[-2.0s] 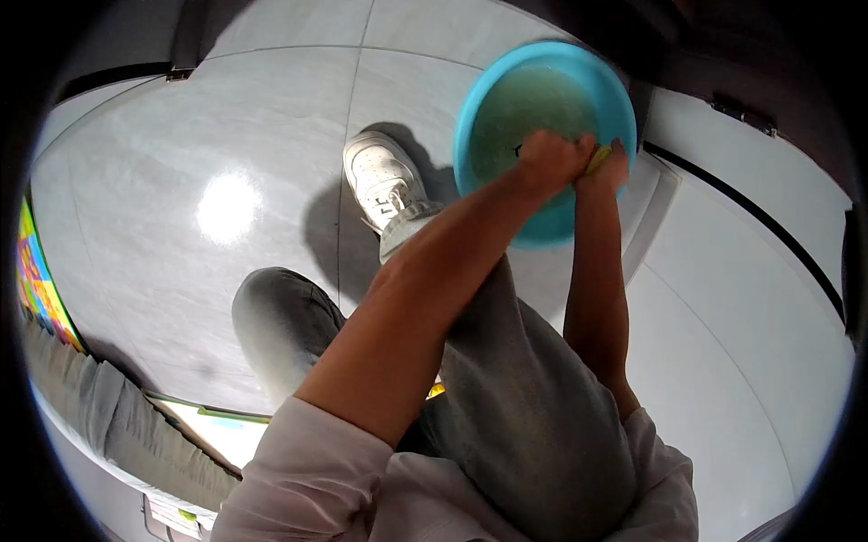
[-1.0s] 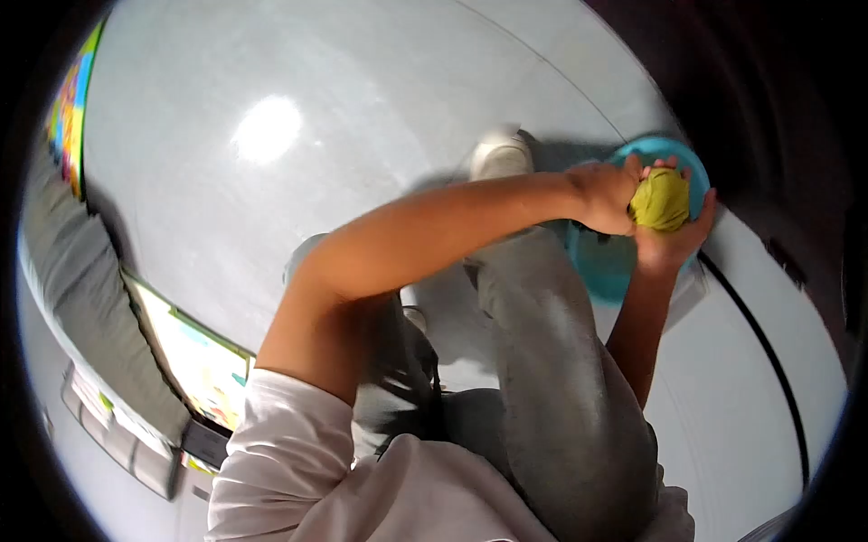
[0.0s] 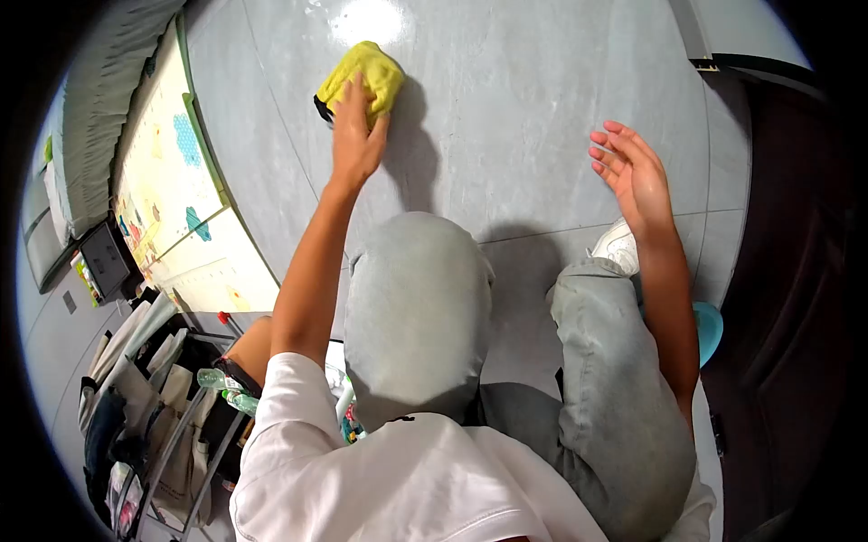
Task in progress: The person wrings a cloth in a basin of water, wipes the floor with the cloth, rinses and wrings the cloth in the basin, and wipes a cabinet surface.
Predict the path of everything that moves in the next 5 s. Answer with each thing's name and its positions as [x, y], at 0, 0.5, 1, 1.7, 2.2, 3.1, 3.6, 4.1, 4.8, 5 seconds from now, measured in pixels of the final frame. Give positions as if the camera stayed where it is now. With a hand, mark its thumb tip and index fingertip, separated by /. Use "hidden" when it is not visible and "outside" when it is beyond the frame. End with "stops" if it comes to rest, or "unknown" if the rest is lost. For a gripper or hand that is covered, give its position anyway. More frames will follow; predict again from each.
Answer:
yellow cloth with black trim: [361, 81] [453, 157] [484, 111] [556, 105] [651, 111] [719, 147] [705, 185] [699, 192] stops
turquoise plastic basin: [704, 332] [704, 332] [704, 332] [704, 332] [704, 332] [704, 332] [704, 332] [671, 347] [715, 236] [690, 187]
left hand: [385, 115]/[366, 79] [460, 211]/[466, 167] [562, 134]/[508, 103] [546, 147]/[593, 133] [689, 157]/[698, 114] [732, 194]/[750, 168] [704, 245]/[724, 227] [691, 312]/[691, 292] [683, 172]/[674, 151] [631, 122]/[616, 103]
right hand: [615, 134]/[603, 126] [608, 154]/[597, 146] [605, 174]/[596, 167] [631, 188]/[622, 181] [677, 225]/[670, 215] [667, 277]/[659, 266] [675, 403]/[673, 404] [637, 398]/[629, 389] [721, 324]/[715, 310] [728, 277]/[718, 262]

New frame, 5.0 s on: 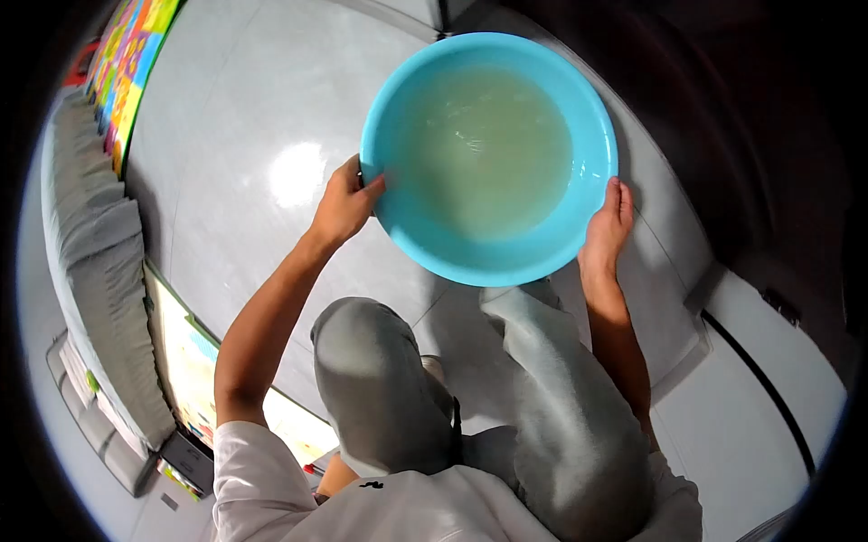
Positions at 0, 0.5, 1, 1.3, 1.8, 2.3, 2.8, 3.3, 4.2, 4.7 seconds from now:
yellow cloth with black trim: [553, 132] [553, 132] [556, 134] [556, 129] [593, 185] [588, 179] [588, 166] [664, 264] [678, 278] [651, 330]
turquoise plastic basin: [488, 159] [354, 166] stops
left hand: [389, 174]/[385, 165] [286, 210]/[286, 203] [243, 208]/[240, 203] [297, 205]/[303, 195] [495, 205]/[500, 190] [570, 199]/[587, 172] [573, 195]/[574, 182] [541, 189]/[557, 164] [541, 215]/[564, 170] [530, 210]/[555, 167]
right hand: [614, 180]/[598, 176] [452, 136]/[456, 145] [494, 124]/[505, 104] [520, 140]/[528, 98] [565, 177]/[595, 154] [613, 202]/[629, 190] [572, 168]/[587, 136] [669, 246]/[689, 251] [677, 274]/[698, 273] [647, 324]/[673, 327]

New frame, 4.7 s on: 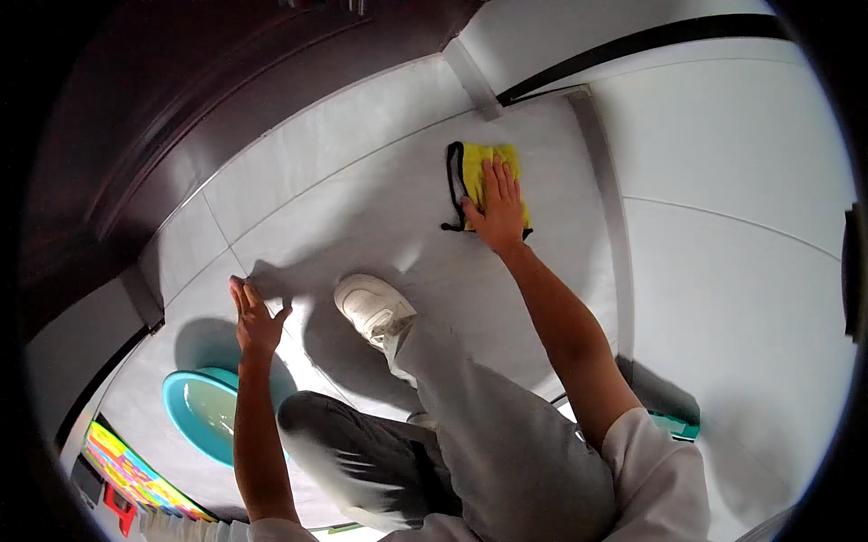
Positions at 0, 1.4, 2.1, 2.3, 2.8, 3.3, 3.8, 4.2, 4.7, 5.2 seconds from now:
yellow cloth with black trim: [488, 186] [480, 162] stops
left hand: [282, 309]/[246, 279] [283, 309]/[249, 279] [285, 311]/[248, 278] [285, 309]/[246, 276] [280, 295]/[237, 260] unknown
right hand: [467, 198]/[491, 158] [490, 115]/[498, 127] [490, 118]/[499, 125] [495, 112]/[493, 115] [505, 114]/[500, 112] [508, 114]/[504, 111] [512, 116]/[503, 109] [505, 111]/[500, 113] [501, 112]/[496, 115] [511, 114]/[503, 107]

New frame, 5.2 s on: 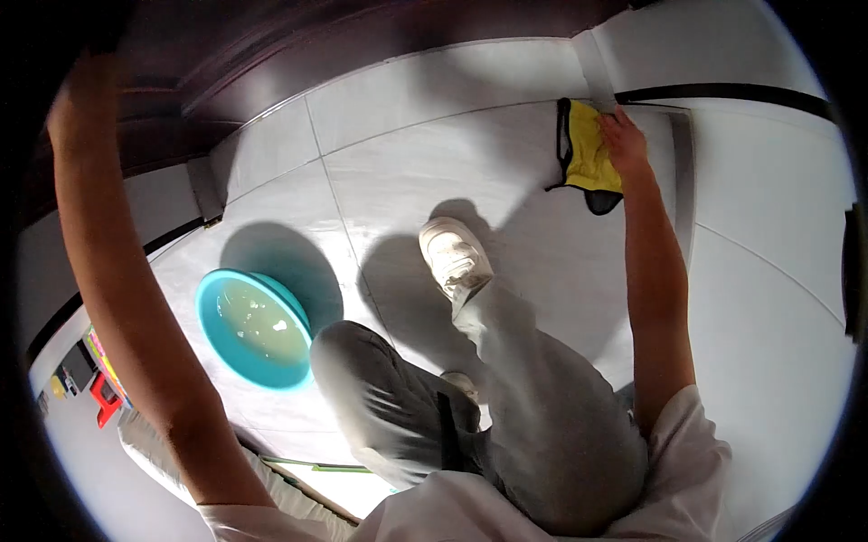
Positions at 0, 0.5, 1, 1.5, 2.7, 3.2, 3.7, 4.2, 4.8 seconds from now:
yellow cloth with black trim: [589, 152] [589, 152] [585, 149] [591, 146] [585, 141] [586, 144] [587, 144] [573, 146] [633, 185]
right hand: [620, 114]/[613, 106] [622, 116]/[614, 109] [613, 119]/[610, 114] [549, 137]/[589, 115] [537, 147]/[583, 111] [540, 149]/[584, 111] [539, 148]/[582, 112] [520, 140]/[569, 114] [617, 183]/[638, 166]

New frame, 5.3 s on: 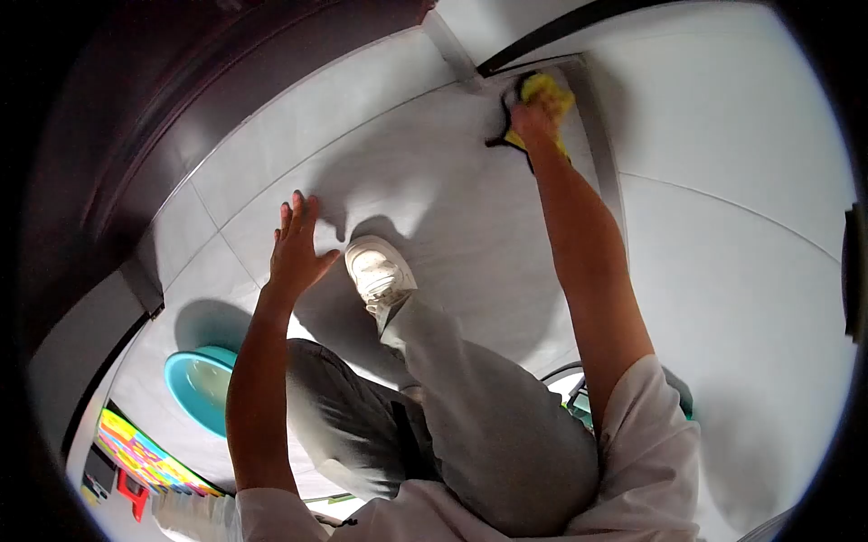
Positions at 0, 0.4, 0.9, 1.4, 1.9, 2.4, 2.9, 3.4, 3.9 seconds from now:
yellow cloth with black trim: [540, 111] [576, 171] [560, 220] [509, 189] [583, 273] [566, 282] [567, 285] [581, 315] [596, 269]
left hand: [332, 255]/[313, 198] [330, 257]/[313, 200] [332, 255]/[314, 197] [324, 251]/[314, 199] [324, 252]/[317, 199] [424, 202]/[429, 165] [479, 224]/[478, 146] [478, 235]/[476, 148] [473, 230]/[466, 147]
right hand: [511, 103]/[541, 89] [567, 175]/[587, 161] [544, 210]/[572, 220] [497, 206]/[503, 178] [571, 269]/[593, 272] [538, 273]/[569, 280] [541, 276]/[572, 281] [576, 310]/[587, 316] [600, 257]/[604, 265]

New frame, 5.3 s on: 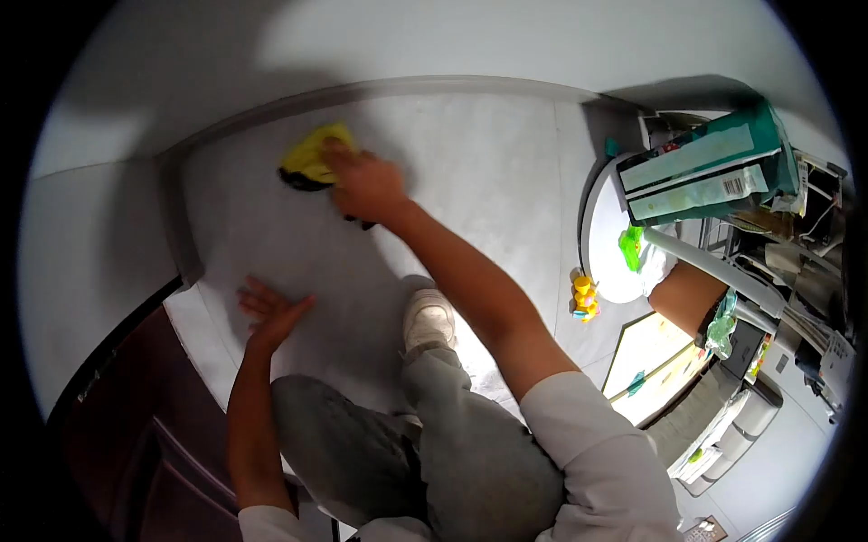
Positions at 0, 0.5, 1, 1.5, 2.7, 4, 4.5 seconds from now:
yellow cloth with black trim: [323, 163] [565, 129] [290, 174] [416, 180] [343, 241] [342, 239] [543, 244]
right hand: [347, 191]/[332, 156] [553, 119]/[583, 106] [279, 210]/[290, 166] [429, 202]/[423, 182] [351, 267]/[334, 246] [355, 258]/[339, 239] [535, 249]/[556, 243]

